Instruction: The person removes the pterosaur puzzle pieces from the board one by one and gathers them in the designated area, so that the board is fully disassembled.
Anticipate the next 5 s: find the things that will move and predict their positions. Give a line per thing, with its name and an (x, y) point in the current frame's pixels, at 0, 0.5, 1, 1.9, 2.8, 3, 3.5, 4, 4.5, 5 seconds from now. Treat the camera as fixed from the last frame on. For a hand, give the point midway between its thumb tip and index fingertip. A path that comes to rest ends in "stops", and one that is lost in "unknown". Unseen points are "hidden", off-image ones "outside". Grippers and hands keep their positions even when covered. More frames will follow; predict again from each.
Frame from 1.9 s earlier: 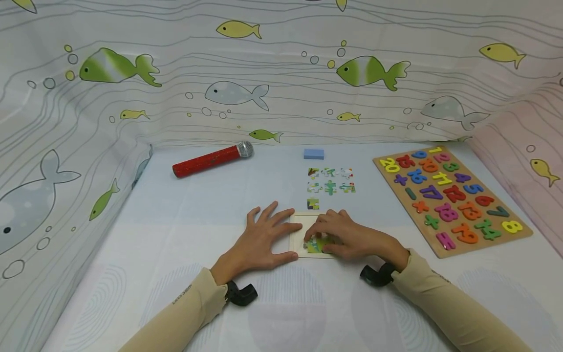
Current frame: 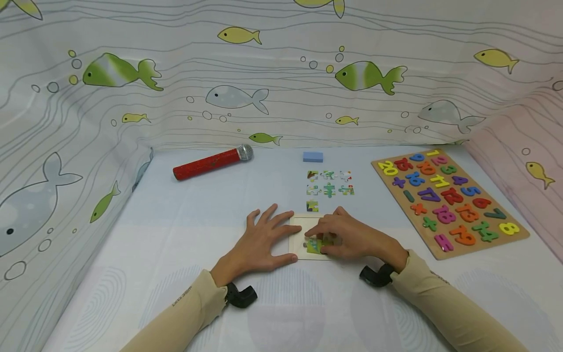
green puzzle piece with blue patch: (314, 245) (312, 248) (311, 249) (312, 246) (330, 212) (330, 208) stops
right hand: (308, 246) (310, 246) (307, 251) (307, 250) (325, 214) (325, 210) (325, 209) (325, 208) (326, 216) (323, 235)

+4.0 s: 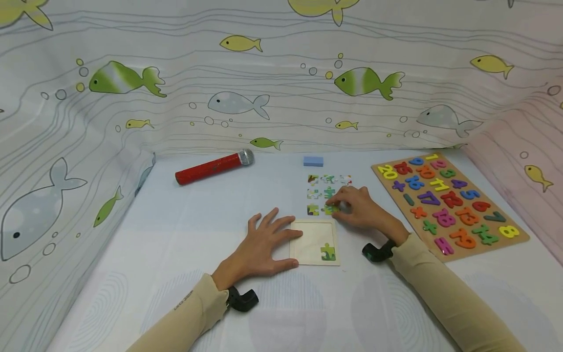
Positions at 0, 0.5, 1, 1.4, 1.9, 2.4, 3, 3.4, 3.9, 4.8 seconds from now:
green corner puzzle piece: (328, 253) (328, 253) (328, 253) (328, 250) (328, 251) (328, 250) (328, 251) (328, 252) (340, 223) (351, 209)
right hand: (325, 211) (327, 219) (323, 237) (320, 257) (320, 260) (321, 260) (319, 260) (320, 259) (332, 226) (343, 211)

